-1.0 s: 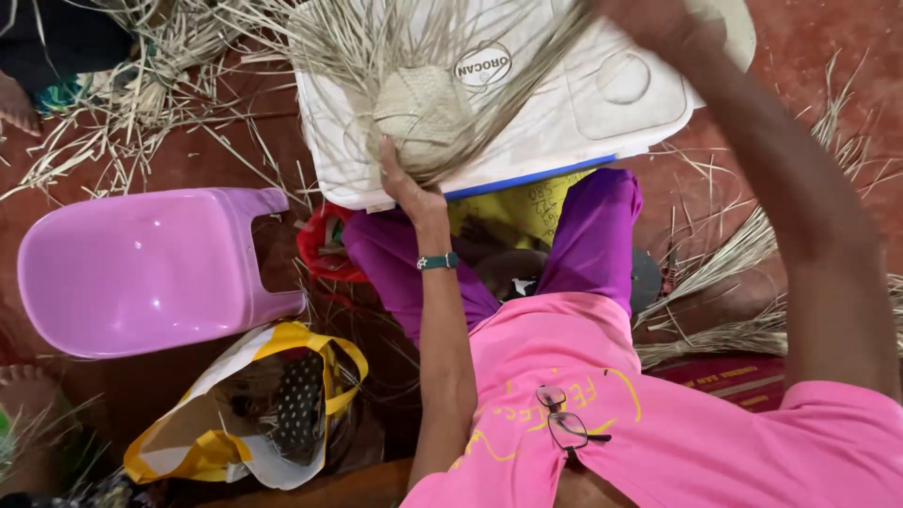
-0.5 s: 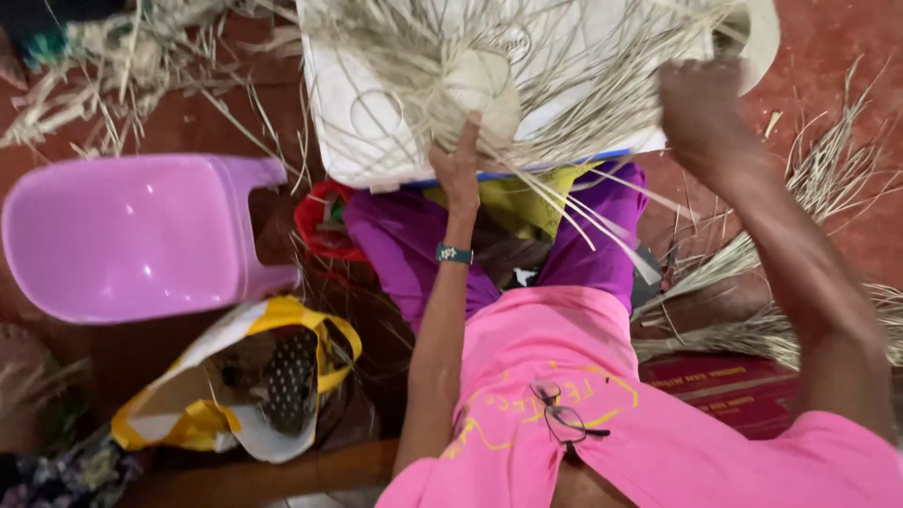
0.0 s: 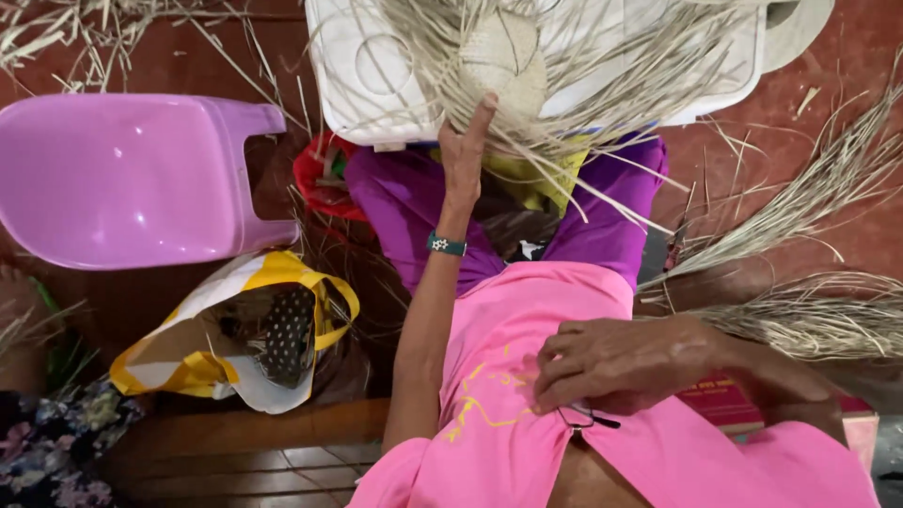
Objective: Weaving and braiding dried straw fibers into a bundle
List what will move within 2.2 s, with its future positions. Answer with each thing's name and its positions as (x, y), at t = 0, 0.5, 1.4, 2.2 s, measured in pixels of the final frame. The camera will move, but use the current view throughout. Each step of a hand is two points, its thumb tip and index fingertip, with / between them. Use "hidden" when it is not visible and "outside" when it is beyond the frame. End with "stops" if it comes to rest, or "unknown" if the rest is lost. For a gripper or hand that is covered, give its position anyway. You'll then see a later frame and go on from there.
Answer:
partly woven straw piece with long loose fibers: (501, 63) (464, 90) stops
dark-framed eyeglasses: (576, 412) (655, 371) (524, 165) (540, 314)
left hand: (491, 104)/(472, 82) (449, 131)/(440, 123) (465, 188)/(472, 189) (339, 334)/(390, 339)
right hand: (571, 406)/(537, 411) (662, 381)/(621, 365) (533, 177)/(527, 156) (635, 300)/(630, 302)

